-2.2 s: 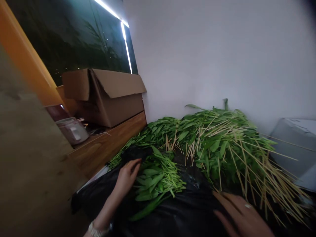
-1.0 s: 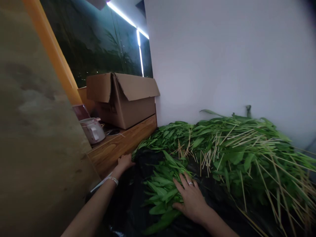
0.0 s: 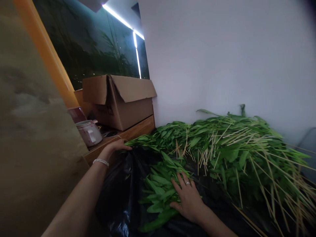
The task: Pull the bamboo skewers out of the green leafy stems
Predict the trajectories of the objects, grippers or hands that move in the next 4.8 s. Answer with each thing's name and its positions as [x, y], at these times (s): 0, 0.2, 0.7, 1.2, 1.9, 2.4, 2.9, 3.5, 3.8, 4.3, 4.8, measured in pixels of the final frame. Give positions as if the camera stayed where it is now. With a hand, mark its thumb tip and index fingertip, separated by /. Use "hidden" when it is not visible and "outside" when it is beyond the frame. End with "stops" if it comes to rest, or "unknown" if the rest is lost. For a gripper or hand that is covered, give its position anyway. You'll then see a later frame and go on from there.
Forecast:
bunch of long green stems: [138, 142] [139, 141] [137, 137] [126, 147] [133, 170] stops
bamboo skewer: hidden hidden hidden hidden outside [268, 228] [246, 209] [224, 191] [234, 186] [230, 190] [227, 191]
leafy green stem: hidden hidden hidden hidden hidden hidden hidden [197, 202] [194, 204] [200, 194] [201, 196]
black plastic sheet: [178, 223] [178, 223] [178, 223] [178, 223] [178, 223] outside [225, 236] [218, 233] stops
left hand: [130, 148]/[128, 143] [129, 146]/[129, 142] [127, 140]/[127, 135] [114, 165]/[112, 157] [173, 193]/[173, 184] outside [238, 211]/[248, 213] [200, 207]/[200, 206] [210, 186]/[212, 183] [206, 177]/[209, 174] [206, 178]/[207, 176]

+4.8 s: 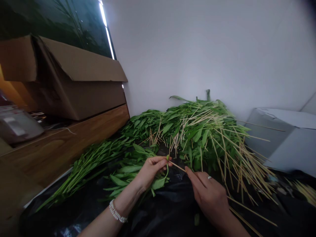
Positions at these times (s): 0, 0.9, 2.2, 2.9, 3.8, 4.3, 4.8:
bamboo skewer: [181, 169] [183, 172] [198, 159] [190, 163] [189, 163] [182, 166] [180, 168]
leafy green stem: [163, 179] [166, 182] [215, 160] [204, 158] [204, 161] [171, 192] [169, 190]
left hand: [169, 160]/[171, 159] [173, 165]/[175, 164] [162, 166]/[162, 161] [153, 159]/[156, 159] [158, 160]/[159, 160] [162, 156]/[162, 152] [167, 160]/[166, 157]
right hand: [195, 179]/[186, 168] [195, 181]/[185, 170] [208, 168]/[205, 172] [202, 174]/[198, 177] [203, 175]/[199, 181] [195, 180]/[188, 167] [194, 182]/[185, 169]

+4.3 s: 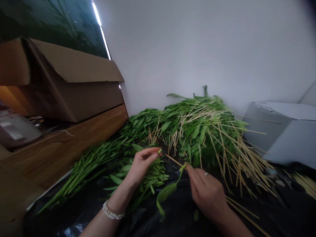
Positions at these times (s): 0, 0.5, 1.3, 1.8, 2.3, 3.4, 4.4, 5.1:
bamboo skewer: [178, 163] [175, 165] [175, 165] [175, 166] [174, 167] [194, 149] [186, 154] [174, 164]
leafy green stem: [169, 189] [167, 187] [167, 188] [165, 188] [164, 190] [213, 169] [181, 183] [170, 198]
leafy green stem: [159, 155] [162, 158] [162, 157] [162, 158] [162, 160] [192, 188] [176, 189] [171, 185]
left hand: [159, 154]/[160, 151] [164, 158]/[164, 155] [162, 157]/[160, 155] [163, 158]/[163, 152] [164, 161]/[164, 159] [162, 166]/[161, 166] [159, 165]/[161, 166] [157, 153]/[159, 152]
right hand: [192, 176]/[185, 164] [191, 179]/[183, 166] [190, 179]/[183, 167] [190, 180]/[182, 168] [190, 182]/[182, 170] [209, 168]/[202, 157] [201, 169]/[195, 161] [193, 178]/[184, 168]

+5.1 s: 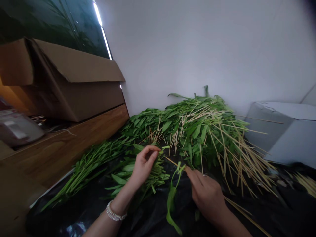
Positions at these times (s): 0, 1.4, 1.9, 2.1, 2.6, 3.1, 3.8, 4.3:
bamboo skewer: [175, 163] [174, 162] [174, 163] [174, 164] [174, 170] [175, 162] stops
leafy green stem: [171, 197] [166, 193] [164, 193] [162, 192] [162, 197] [165, 193] [162, 193] [161, 191]
leafy green stem: [172, 184] [171, 194] [171, 196] [170, 196] [169, 194] [169, 199] stops
leafy green stem: [161, 152] [163, 166] [163, 167] [163, 168] [164, 176] [164, 168] stops
left hand: [158, 152]/[160, 152] [163, 156]/[163, 154] [163, 157]/[163, 155] [164, 158]/[163, 157] [171, 170]/[169, 168] [165, 158]/[165, 157] stops
right hand: [194, 178]/[185, 167] [193, 177]/[184, 168] [192, 179]/[184, 168] [193, 180]/[183, 169] [190, 183]/[180, 173] [194, 178]/[185, 167] [192, 180]/[184, 169] [191, 181]/[183, 170]

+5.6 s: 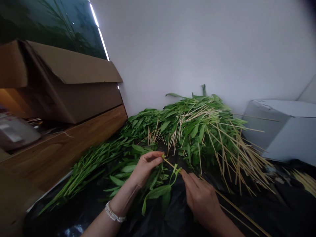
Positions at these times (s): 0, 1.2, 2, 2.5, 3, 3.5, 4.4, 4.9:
bamboo skewer: [172, 165] [215, 142] [204, 143] [204, 144] [202, 144] [200, 145] [181, 155] [182, 155]
leafy green stem: [159, 192] [238, 166] [212, 176] [196, 175] [195, 178] [192, 179] [171, 185] [171, 182]
leafy green stem: [166, 198] [203, 185] [189, 177] [187, 172] [185, 173] [184, 174] [175, 187] [175, 188]
leafy green stem: [160, 170] [201, 163] [191, 161] [192, 157] [190, 158] [188, 159] [179, 167] [180, 167]
left hand: [163, 159]/[163, 156] [162, 160]/[163, 161] [166, 172]/[174, 164] [137, 151]/[144, 141] [152, 158]/[149, 163] [156, 160]/[156, 162] [151, 151]/[155, 150] [161, 170]/[165, 167]
right hand: [189, 182]/[180, 171] [221, 158]/[218, 150] [214, 160]/[210, 153] [214, 161]/[210, 154] [213, 160]/[209, 155] [211, 161]/[207, 155] [197, 171]/[190, 162] [198, 171]/[191, 162]

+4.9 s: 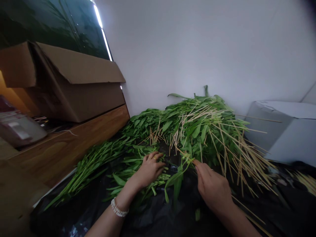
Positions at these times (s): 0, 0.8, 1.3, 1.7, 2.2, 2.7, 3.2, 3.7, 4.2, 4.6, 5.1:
bamboo skewer: [184, 154] [172, 162] [172, 162] [172, 163] [172, 164] [172, 165] [174, 168] [187, 155] [191, 151] [193, 149] [189, 152]
leafy green stem: [173, 180] [165, 187] [164, 188] [163, 188] [163, 188] [163, 188] [163, 189] [176, 180] [181, 177] [180, 172] [178, 175]
leafy green stem: [182, 166] [177, 173] [176, 173] [176, 174] [176, 175] [177, 176] [177, 178] [188, 171] [192, 171] [193, 169] [191, 168]
thick leafy green stem: [160, 158] [161, 153] [163, 155] [165, 155] [165, 157] [166, 159] [168, 162] [175, 161] [175, 159] [177, 158] [179, 161]
left hand: [163, 169]/[167, 166] [162, 155]/[163, 150] [164, 157]/[164, 152] [163, 156]/[166, 152] [164, 159]/[166, 158] [166, 159]/[167, 160] [169, 163]/[170, 165] [163, 158]/[167, 157] [152, 167]/[161, 169] [162, 166]/[167, 165] [155, 153]/[157, 148]
right hand: [200, 170]/[193, 162] [191, 178]/[183, 168] [191, 180]/[183, 169] [190, 180]/[182, 170] [190, 183]/[181, 171] [190, 184]/[180, 172] [188, 182]/[179, 172] [201, 170]/[194, 162] [206, 167]/[200, 159] [209, 165]/[202, 157] [204, 167]/[197, 158]

